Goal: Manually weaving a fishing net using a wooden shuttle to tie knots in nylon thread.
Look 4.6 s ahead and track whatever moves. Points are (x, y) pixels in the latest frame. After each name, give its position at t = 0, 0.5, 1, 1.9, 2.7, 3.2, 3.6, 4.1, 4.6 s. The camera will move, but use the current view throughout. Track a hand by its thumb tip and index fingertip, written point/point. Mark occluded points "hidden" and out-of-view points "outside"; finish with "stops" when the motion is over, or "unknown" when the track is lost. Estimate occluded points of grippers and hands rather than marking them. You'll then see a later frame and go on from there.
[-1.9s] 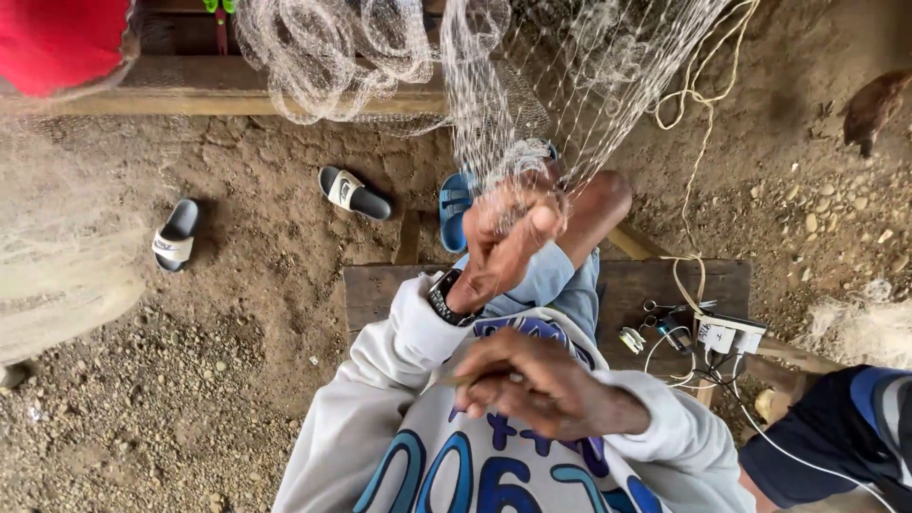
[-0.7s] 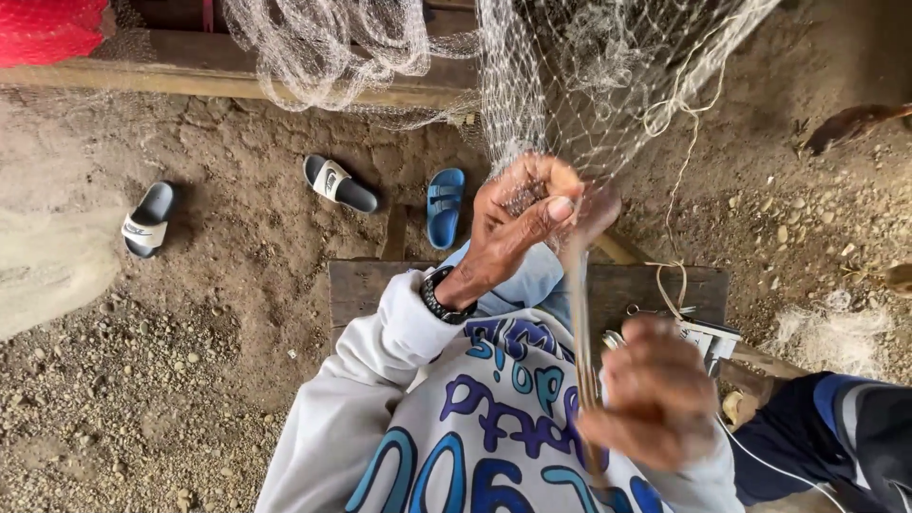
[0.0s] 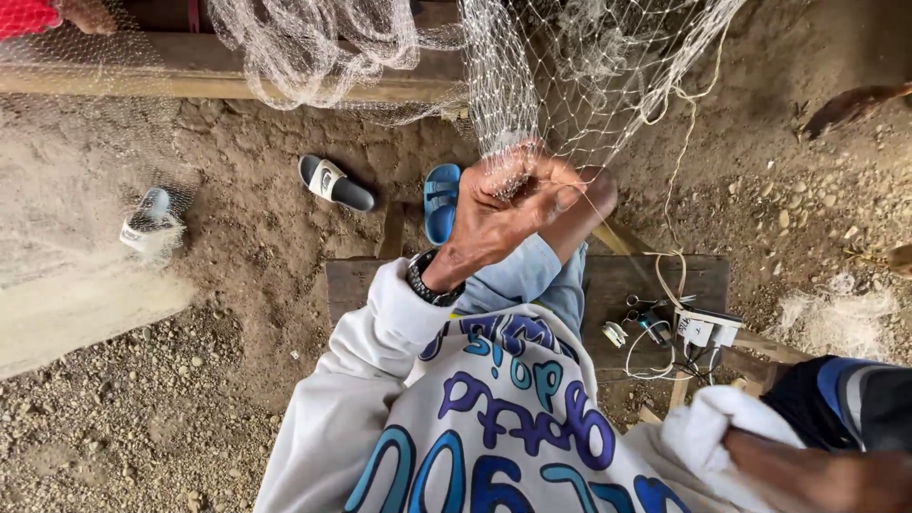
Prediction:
wooden netting shuttle: (671, 305) (730, 271) (715, 210) (752, 106) (694, 82) (833, 234) (775, 297) (653, 323) (652, 334)
white nylon fishing net: (567, 86) (538, 54) (526, 62) (517, 65) (525, 78) (503, 71) (548, 90) (566, 106) (576, 112)
left hand: (579, 197)/(569, 191) (528, 142)/(549, 131) (503, 180)/(537, 169) (494, 180)/(519, 170) (494, 175)/(519, 167) (480, 172)/(501, 164) (521, 182)/(538, 169) (563, 216)/(563, 188) (492, 177)/(549, 171)
right hand: (799, 373)/(735, 381) (782, 247)/(778, 231) (731, 195)/(737, 183) (665, 98)/(656, 112) (608, 139)/(605, 150) (860, 256)/(895, 280) (752, 302)/(720, 307) (674, 324)/(643, 315) (663, 336)/(635, 326)

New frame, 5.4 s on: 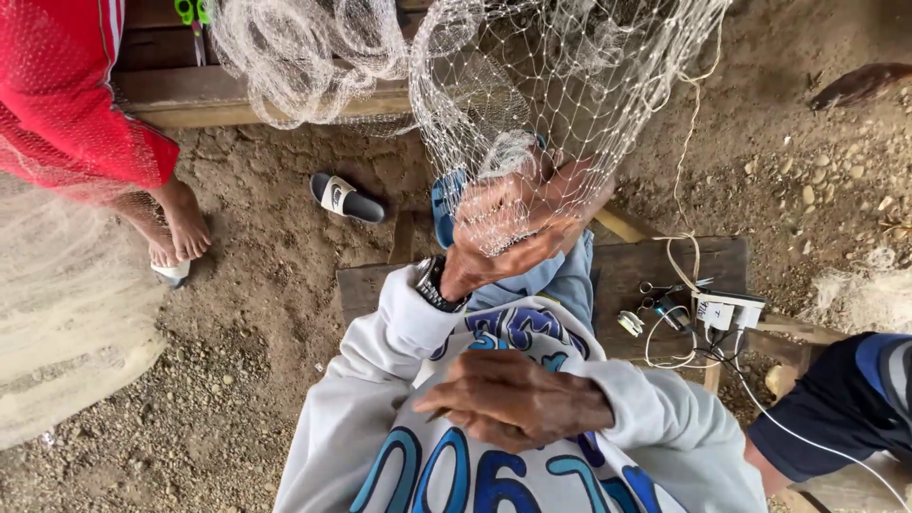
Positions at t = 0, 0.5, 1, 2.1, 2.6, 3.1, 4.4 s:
wooden netting shuttle: (453, 409) (537, 300) (621, 190) (760, 161) (697, 162) (586, 294) (534, 329)
white nylon fishing net: (556, 107) (535, 73) (535, 73) (546, 73) (549, 82) (561, 81) (572, 112)
left hand: (565, 171)/(604, 194) (545, 182)/(557, 191) (559, 193)/(556, 187) (566, 186)/(551, 197) (523, 166)/(535, 174) (542, 198)/(556, 176) (567, 215)/(568, 192)
right hand: (460, 419)/(427, 404) (738, 134)/(744, 118) (603, 168)/(613, 169) (661, 187)/(666, 188) (612, 220)/(613, 193) (549, 354)/(550, 347) (513, 324)/(506, 316)

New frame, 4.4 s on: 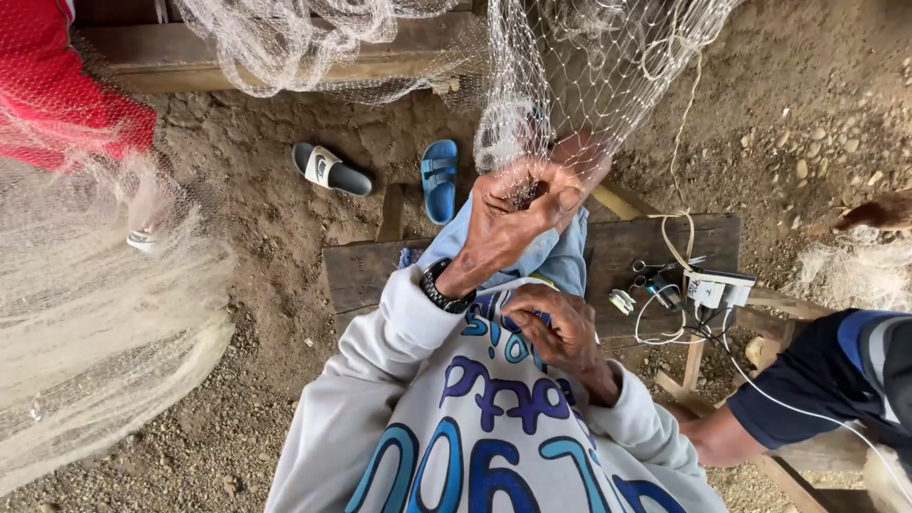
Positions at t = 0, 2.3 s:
wooden netting shuttle: (534, 316) (499, 348)
left hand: (574, 200)/(576, 174) (555, 217)/(541, 208)
right hand: (513, 311)/(506, 303) (503, 360)/(484, 325)

